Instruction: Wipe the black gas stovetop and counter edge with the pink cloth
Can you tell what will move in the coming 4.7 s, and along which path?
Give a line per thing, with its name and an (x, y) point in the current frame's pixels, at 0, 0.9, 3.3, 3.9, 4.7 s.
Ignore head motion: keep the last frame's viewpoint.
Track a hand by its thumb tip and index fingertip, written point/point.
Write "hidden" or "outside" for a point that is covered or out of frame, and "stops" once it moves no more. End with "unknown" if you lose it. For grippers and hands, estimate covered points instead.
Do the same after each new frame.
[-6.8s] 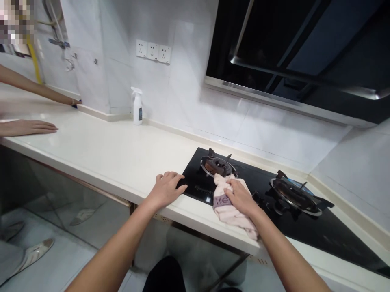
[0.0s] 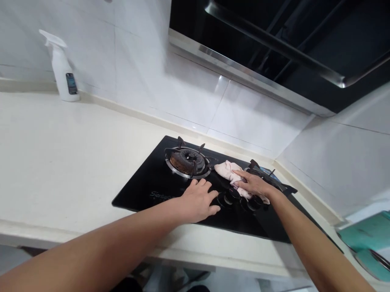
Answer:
pink cloth with purple band: (236, 178) (229, 178) hidden (278, 247) (223, 237)
left hand: (220, 208)/(216, 196) (219, 208)/(217, 195) (218, 207)/(216, 196) (220, 205)/(216, 199) (218, 194)/(218, 196)

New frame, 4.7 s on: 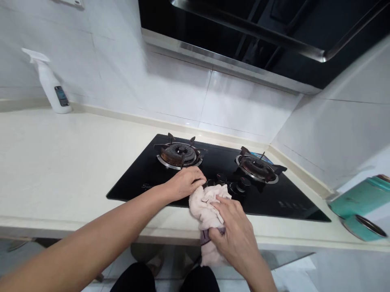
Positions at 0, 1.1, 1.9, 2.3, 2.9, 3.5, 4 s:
pink cloth with purple band: (210, 217) (275, 227) (141, 223) (158, 225) (265, 241) (112, 232) (126, 228)
left hand: (205, 181)/(207, 184) (300, 267)/(287, 223) (129, 239)/(141, 208) (148, 241)/(155, 208) (256, 252)/(266, 234) (93, 241)/(106, 218) (114, 239)/(119, 214)
right hand: (217, 229)/(209, 208) (286, 213)/(272, 201) (276, 214)/(270, 202) stops

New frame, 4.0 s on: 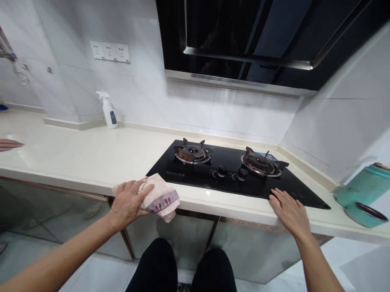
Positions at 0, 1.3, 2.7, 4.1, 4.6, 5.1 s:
pink cloth with purple band: (157, 197) (254, 213) (288, 220) (303, 199) (240, 202) (235, 201)
left hand: (150, 203)/(152, 187) (236, 222)/(244, 204) (194, 185)/(195, 179) stops
right hand: (271, 198)/(271, 191) (236, 208)/(237, 195) (272, 194)/(277, 199) (293, 176)/(302, 183) (222, 191)/(227, 189) (224, 191)/(225, 186)

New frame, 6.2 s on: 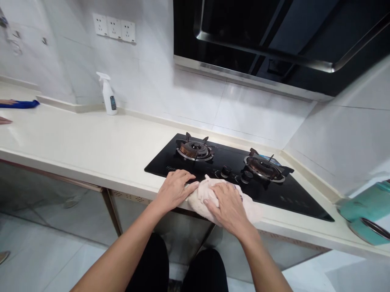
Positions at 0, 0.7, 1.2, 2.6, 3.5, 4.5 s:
pink cloth with purple band: (219, 201) (248, 208) (220, 202) (224, 206) (257, 219) (278, 218)
left hand: (198, 184)/(197, 179) (199, 185)/(198, 180) (198, 184)/(197, 180) (198, 185)/(197, 180) (197, 186)/(197, 181) (217, 198)/(216, 190)
right hand: (208, 200)/(210, 193) (234, 193)/(238, 189) (211, 198)/(212, 193) (201, 204)/(207, 194) (245, 221)/(246, 210) (271, 200)/(272, 199)

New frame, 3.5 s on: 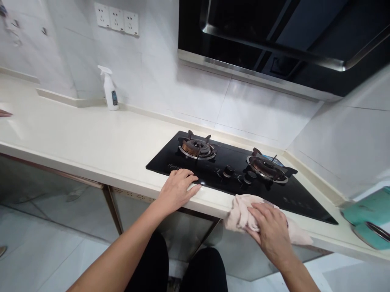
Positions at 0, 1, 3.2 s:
pink cloth with purple band: (259, 219) (280, 219) hidden
left hand: (199, 184)/(198, 180) (219, 198)/(217, 189) (238, 200)/(238, 193)
right hand: (246, 221)/(248, 210) (274, 201)/(274, 199) unknown

